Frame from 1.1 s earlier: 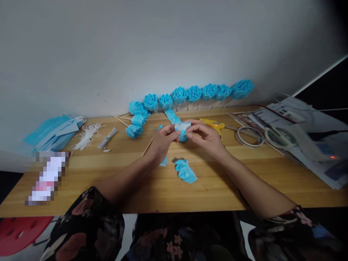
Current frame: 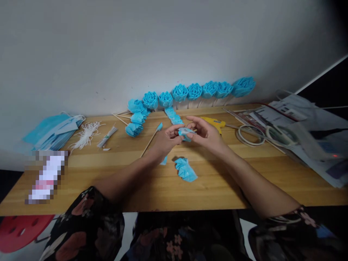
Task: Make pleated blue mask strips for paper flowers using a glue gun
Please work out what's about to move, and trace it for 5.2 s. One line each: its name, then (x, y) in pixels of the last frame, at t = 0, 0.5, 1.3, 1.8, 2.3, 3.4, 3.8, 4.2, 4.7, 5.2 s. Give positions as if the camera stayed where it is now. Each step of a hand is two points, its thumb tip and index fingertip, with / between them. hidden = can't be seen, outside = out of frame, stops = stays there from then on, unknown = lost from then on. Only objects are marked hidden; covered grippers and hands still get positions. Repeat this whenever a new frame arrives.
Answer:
left hand: (187, 138)/(187, 129) (187, 142)/(187, 124) (188, 141)/(189, 138) (186, 140)/(188, 139) (185, 137)/(186, 137) (178, 125)/(177, 129) (182, 127)/(179, 130) stops
right hand: (186, 134)/(184, 118) (187, 131)/(185, 121) (187, 132)/(187, 129) (188, 131)/(189, 131) (191, 133)/(185, 133) (194, 131)/(195, 117) (186, 135)/(184, 131) (185, 135)/(184, 136) (187, 131)/(188, 131) (187, 130)/(190, 126)

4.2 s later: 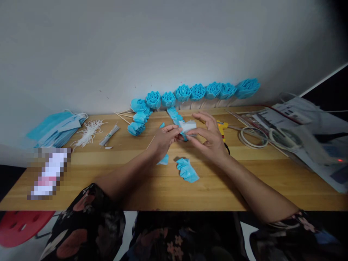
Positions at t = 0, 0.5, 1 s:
right hand: (188, 136)/(186, 136) (190, 132)/(190, 131) (190, 131)/(192, 127)

